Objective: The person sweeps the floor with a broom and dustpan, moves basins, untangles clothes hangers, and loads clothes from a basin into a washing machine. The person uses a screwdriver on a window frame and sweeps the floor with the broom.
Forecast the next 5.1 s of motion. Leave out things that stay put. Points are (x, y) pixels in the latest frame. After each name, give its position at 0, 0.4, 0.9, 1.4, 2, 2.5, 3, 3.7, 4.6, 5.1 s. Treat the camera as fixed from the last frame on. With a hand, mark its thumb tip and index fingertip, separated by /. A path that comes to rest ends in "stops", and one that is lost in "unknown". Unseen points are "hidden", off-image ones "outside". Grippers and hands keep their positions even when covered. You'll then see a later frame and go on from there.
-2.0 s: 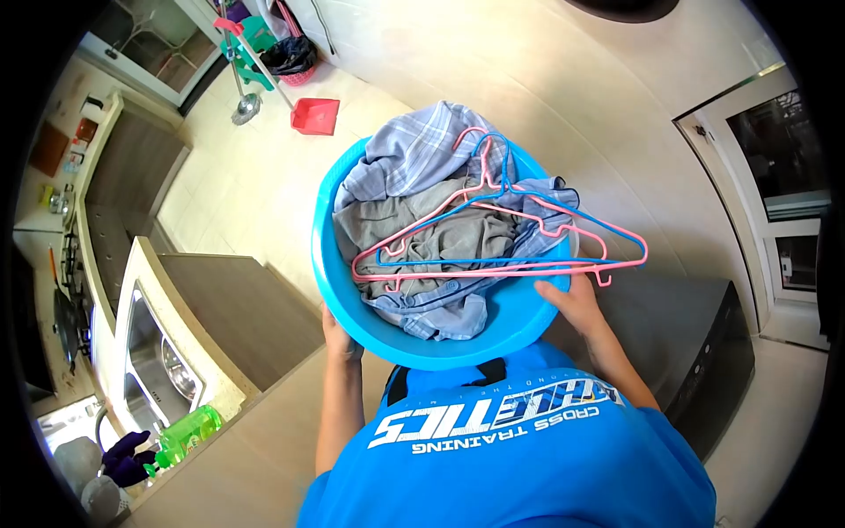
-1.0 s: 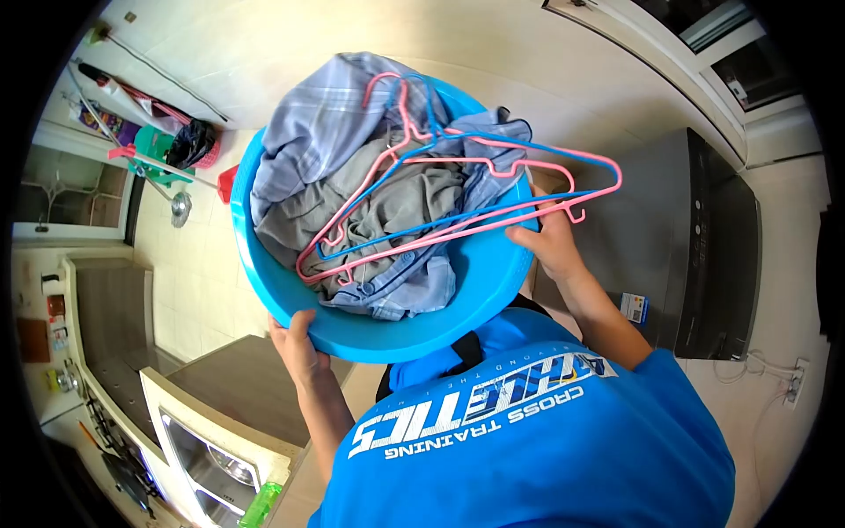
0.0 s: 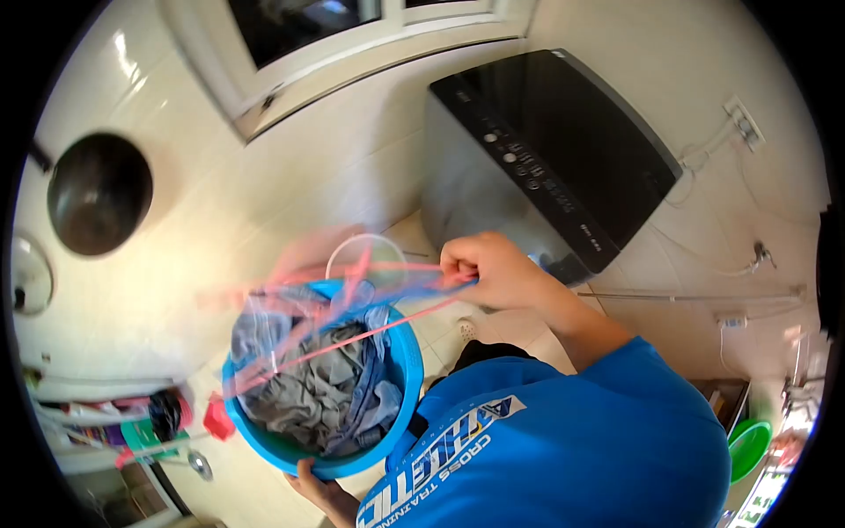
blue and green nested basins: (322, 380) (326, 375) (345, 370) (415, 373) (426, 323) (431, 302) stops
pile of clothes: (314, 372) (322, 366) (346, 373) (430, 380) (425, 314) (446, 288) stops
pink plastic hanger: (346, 297) (545, 172) (463, 375) outside outside outside outside hidden hidden hidden
blue hanger: (370, 296) (573, 172) (484, 381) outside outside outside outside hidden outside outside
pink hanger with metal hook: (341, 323) (555, 160) (494, 381) outside outside outside outside hidden outside outside
left hand: (308, 463)/(290, 450) (308, 462)/(297, 455) (298, 449)/(284, 429) (293, 439)/(292, 410) (294, 393)/(305, 361) outside outside unknown
right hand: (451, 293)/(454, 279) (606, 242)/(605, 259) (540, 445)/(536, 443) outside outside outside outside unknown

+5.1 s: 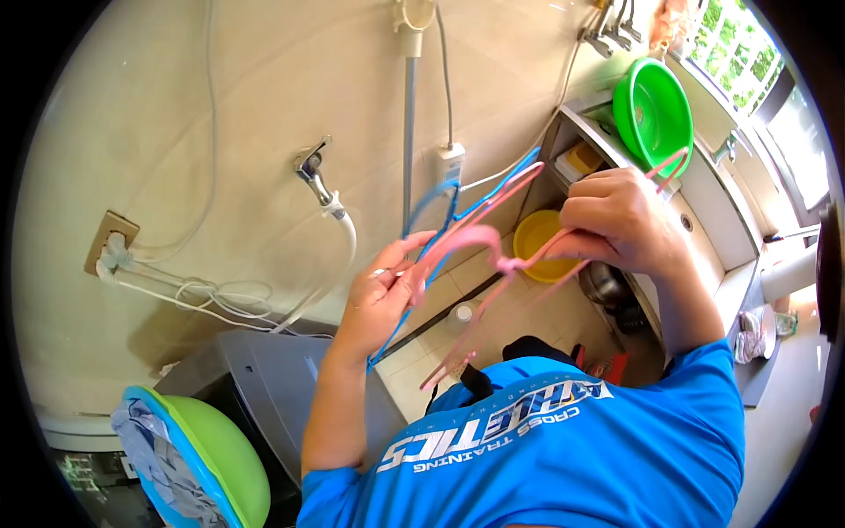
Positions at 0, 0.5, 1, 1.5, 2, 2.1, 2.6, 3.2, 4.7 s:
pink plastic hanger: (535, 271) (515, 226) (583, 191) (494, 170) (458, 171) (434, 150) (372, 168) (395, 38) (306, 34)
blue hanger: (449, 244) (442, 250) (517, 165) (459, 175) (423, 161) (398, 149) (354, 158) (374, 28) outside
pink hanger with metal hook: (456, 244) (448, 263) (398, 244) (510, 93) (482, 63) (442, 87) (394, 90) outside hidden
left hand: (423, 263)/(430, 239) (444, 258)/(459, 229) (385, 216)/(397, 208) (538, 73)/(518, 24) (541, 46)/(519, 5) (548, 28)/outside unknown
right hand: (553, 255)/(571, 232) (521, 198)/(524, 181) (636, 118)/(638, 106) (561, 64)/(571, 59) (526, 31)/outside (515, 30)/outside outside outside unknown

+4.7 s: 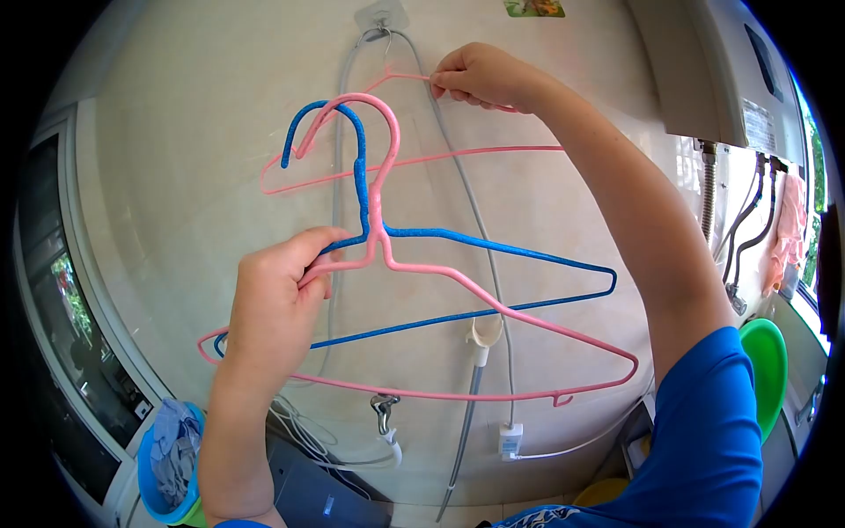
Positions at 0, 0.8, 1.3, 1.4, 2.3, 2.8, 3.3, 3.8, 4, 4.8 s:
blue and green nested basins: (172, 469) (172, 469) (172, 469) (172, 469) (172, 469) (172, 469) (172, 469) (172, 469) (170, 477) outside
pile of clothes: (173, 453) (173, 453) (173, 453) (173, 453) (173, 453) (173, 453) (173, 453) (173, 453) (175, 463) outside
pink plastic hanger: (403, 317) (430, 296) (471, 234) (483, 235) (506, 281) (492, 277) (492, 277) (492, 277) (492, 277) hidden
blue hanger: (396, 271) (425, 253) (462, 214) (470, 215) (491, 267) (484, 262) (484, 262) (484, 262) (484, 262) hidden
pink hanger with metal hook: (403, 125) (420, 127) (419, 132) (419, 132) (419, 132) (419, 132) (419, 132) hidden hidden hidden
left hand: (312, 278)/(339, 239) (353, 252)/(375, 231) (425, 207)/(412, 215) (431, 203)/(420, 203) (400, 197)/(402, 167) (442, 328)/(447, 297) (279, 506)/(263, 494) (153, 518)/(157, 520) (149, 499)/(154, 500) unknown
right hand: (445, 76)/(449, 94) (458, 81)/(472, 84) (448, 205)/(478, 191) (455, 189)/(491, 185) (458, 250)/(494, 242) (492, 284)/(478, 245) (456, 469)/(453, 452) (204, 457)/(220, 440) (195, 446)/(210, 437) (250, 499)/(254, 500)

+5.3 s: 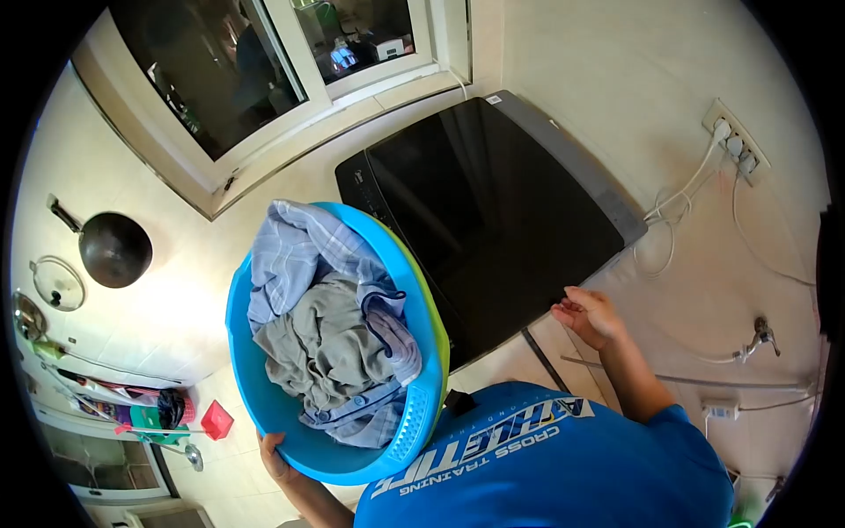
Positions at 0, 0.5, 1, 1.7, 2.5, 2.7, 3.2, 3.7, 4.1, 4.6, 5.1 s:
blue and green nested basins: (337, 343) (338, 345) (336, 346) (371, 322) (368, 284) (376, 281) (371, 290) (363, 298) (429, 162) (470, 287) (226, 450)
pile of clothes: (330, 326) (330, 326) (330, 327) (373, 304) (449, 153) (485, 153) (538, 181) hidden hidden hidden hidden
black washing machine lid: (495, 218) (495, 218) (527, 158) (648, 119) (648, 119) (648, 119) (648, 119) (648, 119) (648, 119) (681, 144) (550, 137)
left hand: (279, 435)/(273, 406) (268, 425)/(264, 401) (262, 431)/(259, 404) (267, 397)/(249, 359) (297, 376)/(254, 339) (311, 385)/(262, 343) (320, 413)/(258, 377) (332, 438)/(280, 416) (497, 393)/(491, 390) (365, 389)/(338, 381) (256, 516)/(249, 522)
right hand: (569, 290)/(568, 293) (585, 280)/(586, 288) (668, 253)/(657, 252) (469, 306)/(431, 216) (532, 63)/(526, 43) (566, 83)/(558, 73) (520, 255)/(518, 254) (517, 228)/(500, 211) (566, 196)/(561, 173) (709, 166)/(719, 163) (650, 208)/(666, 198)

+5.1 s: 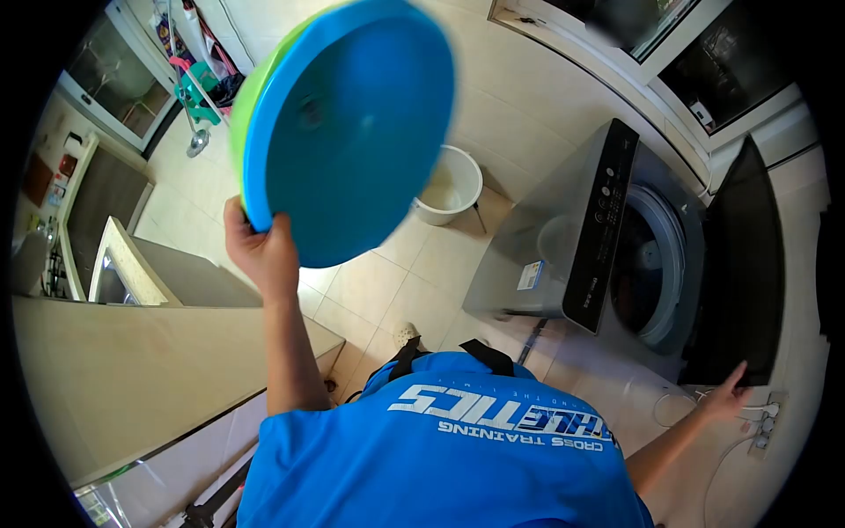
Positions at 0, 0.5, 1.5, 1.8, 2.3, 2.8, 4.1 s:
blue and green nested basins: (343, 132) (260, 242) (302, 319) (336, 404) (398, 519) (429, 519) outside
black washing machine lid: (742, 271) (634, 358) stops
left hand: (277, 213)/(264, 209) (218, 295)/(210, 294) (314, 354)/(300, 352) (368, 437)/(356, 440) outside (449, 527)/outside outside
right hand: (742, 363)/(746, 372) (616, 290)/(623, 278) (338, 233)/(311, 231) (346, 314)/(316, 320) (363, 458)/(332, 469) (367, 455)/(361, 456) (375, 504)/(367, 502)

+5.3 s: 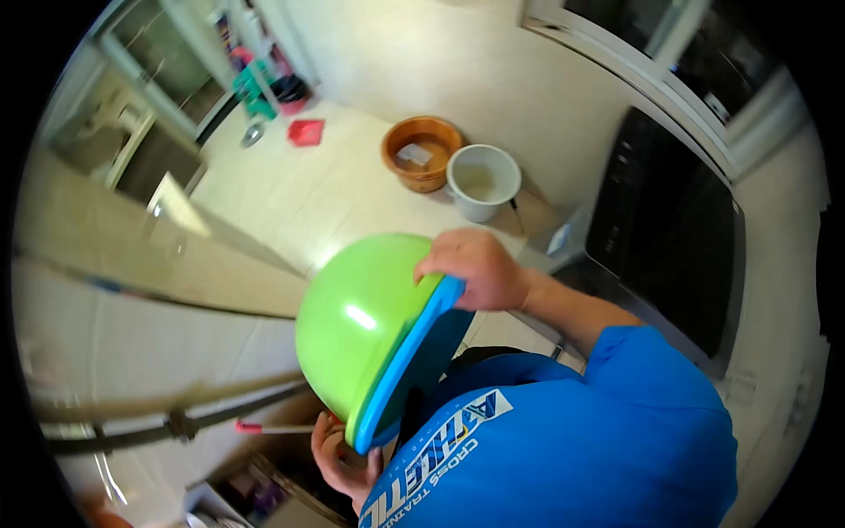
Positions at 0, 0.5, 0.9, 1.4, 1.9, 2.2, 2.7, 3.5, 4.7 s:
blue and green nested basins: (383, 338) (699, 128) (756, 200) (742, 212) stops
short pink and white broom: (284, 429) (284, 429) (284, 429) (284, 429) (284, 429) (297, 431) (350, 437) (427, 275) (495, 193)
left hand: (376, 442)/(341, 435) (344, 437)/(333, 433) (329, 448)/(320, 444) (337, 466)/(329, 462) (333, 464)/(324, 460) (262, 428)/(247, 429) (346, 432)/(343, 430) (429, 303)/(428, 272) (322, 238)/(320, 240)
right hand: (440, 292)/(429, 272) (760, 214)/(756, 208) (765, 248)/(761, 250) (656, 169)/(656, 177) (461, 265)/(461, 272) (440, 327)/(442, 329) (443, 407)/(446, 406) (425, 269)/(422, 277) (501, 182)/(496, 179)

